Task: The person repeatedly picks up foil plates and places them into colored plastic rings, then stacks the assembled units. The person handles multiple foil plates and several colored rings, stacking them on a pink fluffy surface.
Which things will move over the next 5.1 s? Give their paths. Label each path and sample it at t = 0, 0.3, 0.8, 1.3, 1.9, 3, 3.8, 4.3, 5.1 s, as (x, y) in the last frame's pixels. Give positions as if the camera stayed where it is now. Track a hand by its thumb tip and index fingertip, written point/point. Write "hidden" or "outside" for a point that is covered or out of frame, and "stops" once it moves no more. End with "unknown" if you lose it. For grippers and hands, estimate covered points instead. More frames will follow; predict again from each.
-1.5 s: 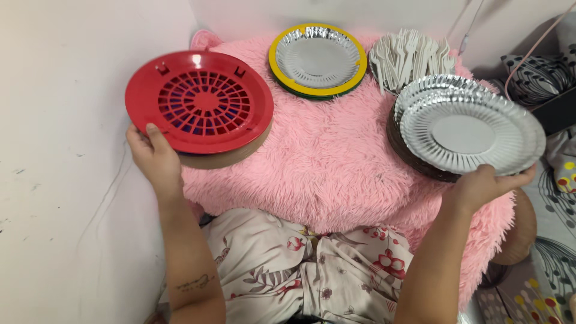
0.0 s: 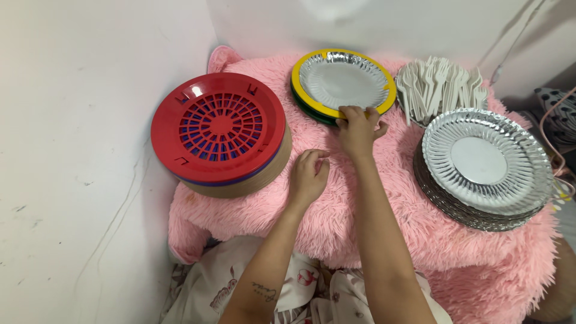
yellow plate holder with foil plate: (344, 84) (344, 85) (348, 141) (370, 168) (371, 155) (369, 161) (369, 158) (345, 208) (359, 173)
left hand: (325, 161)/(326, 156) (325, 161)/(326, 157) (296, 154)/(301, 137) (295, 152)/(301, 148) (304, 154)/(309, 151) (302, 154)/(309, 150) (299, 153)/(307, 148) (276, 170)/(311, 156) (296, 156)/(297, 142)
right hand: (338, 121)/(340, 109) (342, 124)/(342, 113) (349, 194)/(345, 183) (408, 187)/(432, 173) (404, 182)/(420, 177) (403, 184)/(435, 176) (404, 183)/(437, 176) (389, 188)/(400, 162) (386, 191)/(427, 167)

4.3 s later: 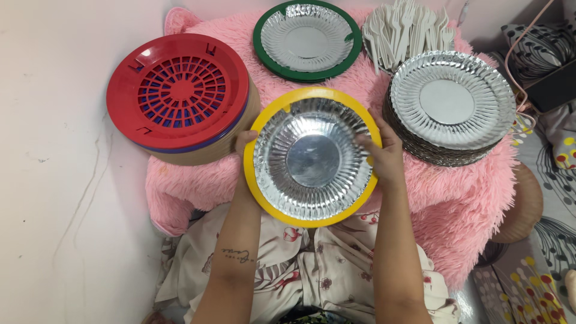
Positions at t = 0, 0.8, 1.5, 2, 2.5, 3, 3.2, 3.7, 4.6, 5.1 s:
yellow plate holder with foil plate: (313, 158) (326, 123) (329, 122) (328, 123) (327, 124) (322, 129) (323, 131) (323, 131) (324, 131) (316, 186)
left hand: (244, 130)/(278, 113) (264, 115)/(265, 101) (261, 115)/(269, 108) (260, 116)/(268, 105) (260, 113)/(265, 99) (270, 111)/(267, 105) (269, 112)/(267, 109) (261, 113)/(266, 106) (266, 110)/(268, 103) (289, 141)/(296, 139)
right hand: (359, 138)/(369, 112) (357, 143)/(394, 114) (359, 142)/(396, 115) (359, 142)/(396, 115) (359, 143)/(395, 115) (358, 144)/(390, 115) (360, 144)/(392, 115) (360, 144)/(393, 114) (361, 145)/(392, 114) (349, 165)/(346, 125)

